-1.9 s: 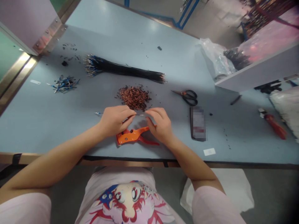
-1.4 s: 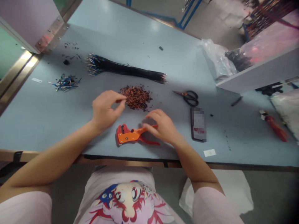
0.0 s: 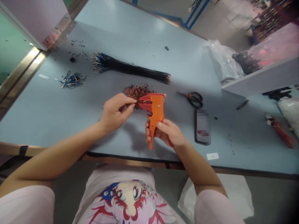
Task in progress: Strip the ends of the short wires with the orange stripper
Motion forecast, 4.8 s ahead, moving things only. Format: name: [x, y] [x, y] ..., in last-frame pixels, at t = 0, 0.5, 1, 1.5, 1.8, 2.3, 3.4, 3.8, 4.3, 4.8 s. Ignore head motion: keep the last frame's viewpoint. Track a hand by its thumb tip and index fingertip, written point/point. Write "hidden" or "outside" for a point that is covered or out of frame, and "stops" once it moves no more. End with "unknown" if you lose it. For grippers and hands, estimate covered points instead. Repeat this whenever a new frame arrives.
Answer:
orange and red wire stripper: [156, 116] [155, 117] [155, 115] [153, 112] [167, 110] [167, 113] [161, 109] [156, 118] [155, 121] [155, 121]
short black wire with blue tip: [122, 105] [122, 107] [122, 107] [113, 98] [124, 111] [127, 118] [121, 103] [132, 117] [133, 120] [132, 120]
left hand: [133, 105]/[136, 104] [134, 105]/[137, 106] [134, 106]/[136, 108] [124, 94]/[126, 95] [137, 114]/[139, 113] [143, 125]/[141, 125] [133, 102]/[132, 101] [145, 118]/[145, 116] [146, 120]/[149, 120] [145, 121]/[150, 120]
right hand: [157, 123]/[148, 126] [155, 125]/[149, 129] [152, 125]/[152, 130] [152, 123]/[153, 115] [150, 123]/[154, 116] [152, 123]/[153, 120] [159, 116]/[152, 115] [159, 126]/[148, 128] [158, 131]/[149, 132] [157, 128]/[151, 132]

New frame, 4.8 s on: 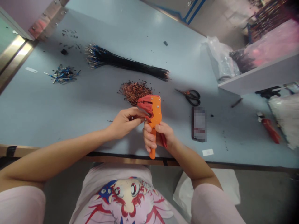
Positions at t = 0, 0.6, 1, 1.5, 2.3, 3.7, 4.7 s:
orange and red wire stripper: [154, 119] [155, 119] [158, 110] [155, 111] [153, 113] [156, 112] [141, 124]
short black wire with blue tip: [130, 118] [130, 119] [118, 106] [114, 103] [129, 123] [118, 102] [108, 95]
left hand: [144, 119]/[148, 118] [144, 119]/[148, 118] [133, 106]/[136, 105] [127, 102]/[131, 100] [143, 128]/[141, 128] [131, 100]/[131, 101] [121, 91]/[122, 92]
right hand: [156, 126]/[150, 130] [155, 122]/[151, 132] [160, 110]/[153, 117] [154, 112]/[149, 112] [147, 125]/[147, 120] [153, 123]/[146, 116] [143, 133]/[141, 122]

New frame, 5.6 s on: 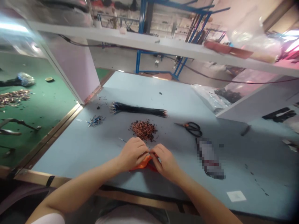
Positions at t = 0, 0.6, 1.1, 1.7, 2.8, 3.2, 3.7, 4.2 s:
orange and red wire stripper: [145, 163] [145, 163] [145, 163] [145, 163] [151, 153] [152, 145] [156, 144] [156, 144]
short black wire with blue tip: [135, 148] [142, 146] [121, 137] [137, 152] [121, 135] [126, 136] [129, 137] [126, 136]
left hand: [149, 153]/[148, 154] [145, 147]/[144, 149] [133, 137]/[132, 138] [147, 153]/[150, 152] [130, 127]/[132, 126] [134, 131]/[137, 129] [137, 136]/[140, 135] [138, 137]/[140, 136]
right hand: [152, 154]/[150, 156] [159, 149]/[157, 152] [163, 141]/[163, 145] [151, 151]/[149, 154] [160, 160]/[154, 154] [156, 148]/[149, 147] [158, 148]/[149, 144] [158, 150]/[149, 145]

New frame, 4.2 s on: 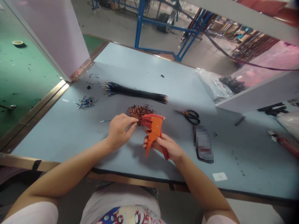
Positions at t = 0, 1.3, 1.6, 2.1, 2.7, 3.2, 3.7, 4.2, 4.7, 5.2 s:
orange and red wire stripper: [155, 131] [153, 135] [154, 134] [158, 130] [154, 135] [154, 136] [154, 136] [155, 136] [155, 135] [142, 144]
short black wire with blue tip: [122, 121] [123, 124] [123, 124] [121, 119] [122, 121] [123, 123] [127, 127] [126, 127] [126, 127] [117, 116]
left hand: [135, 123]/[138, 122] [136, 125]/[138, 126] [136, 124]/[138, 125] [134, 122]/[135, 121] [136, 123]/[136, 124] [136, 124]/[136, 125] [137, 126]/[138, 128] [137, 127]/[138, 128] [136, 126]/[137, 127] [128, 115]/[128, 115]
right hand: [157, 138]/[146, 132] [148, 142]/[151, 147] [152, 139]/[152, 141] [157, 140]/[151, 135] [153, 145]/[148, 141] [153, 148]/[148, 143] [153, 147]/[148, 145] [151, 144]/[150, 146] [153, 143]/[151, 144] [143, 153]/[144, 143]

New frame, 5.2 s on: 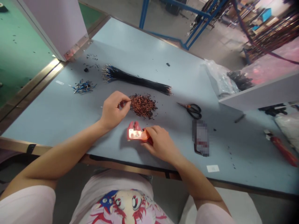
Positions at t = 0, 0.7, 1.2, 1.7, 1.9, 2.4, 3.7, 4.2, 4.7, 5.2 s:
orange and red wire stripper: [143, 134] [139, 140] [139, 140] [139, 140] [139, 140] [139, 140] [156, 124] [156, 128] stops
short black wire with blue tip: [118, 104] [133, 121] [119, 103] [121, 108] [120, 109] [122, 109] [129, 117] [136, 125] stops
left hand: [129, 103]/[130, 104] [143, 126]/[142, 128] [130, 102]/[130, 103] [132, 107]/[133, 108] [132, 107]/[133, 108] [131, 106]/[132, 108] [139, 115]/[140, 115] [146, 126]/[149, 126] [147, 128]/[151, 128] [147, 128]/[152, 129]
right hand: [143, 143]/[144, 133] [154, 129]/[151, 129] [159, 122]/[153, 116] [165, 120]/[161, 113] [165, 120]/[163, 112] [144, 149]/[147, 134] [157, 128]/[148, 129] [156, 137]/[147, 134] [157, 138]/[150, 138] [153, 137]/[153, 140]

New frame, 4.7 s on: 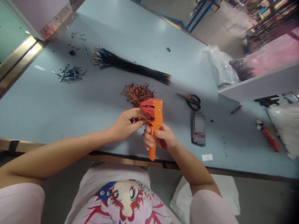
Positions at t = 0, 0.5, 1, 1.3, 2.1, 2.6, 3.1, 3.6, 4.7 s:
orange and red wire stripper: [156, 122] [156, 121] [155, 114] [158, 111] [154, 113] [154, 112] [164, 112] [179, 106] [170, 109]
short black wire with blue tip: [135, 119] [135, 120] [127, 112] [114, 102] [119, 99] [126, 111] [138, 122] [144, 111] [143, 114]
left hand: [145, 121]/[150, 121] [145, 121]/[150, 121] [139, 111]/[141, 111] [128, 99]/[130, 99] [132, 99]/[132, 99] [139, 104]/[138, 104] [146, 125]/[146, 127] [136, 111]/[136, 112] [139, 116]/[142, 115]
right hand: [156, 132]/[148, 132] [152, 131]/[152, 133] [158, 114]/[150, 120] [161, 111]/[151, 114] [155, 117]/[148, 117] [153, 120]/[148, 115] [149, 123]/[152, 118] [167, 111]/[171, 107] [156, 114]/[159, 111]

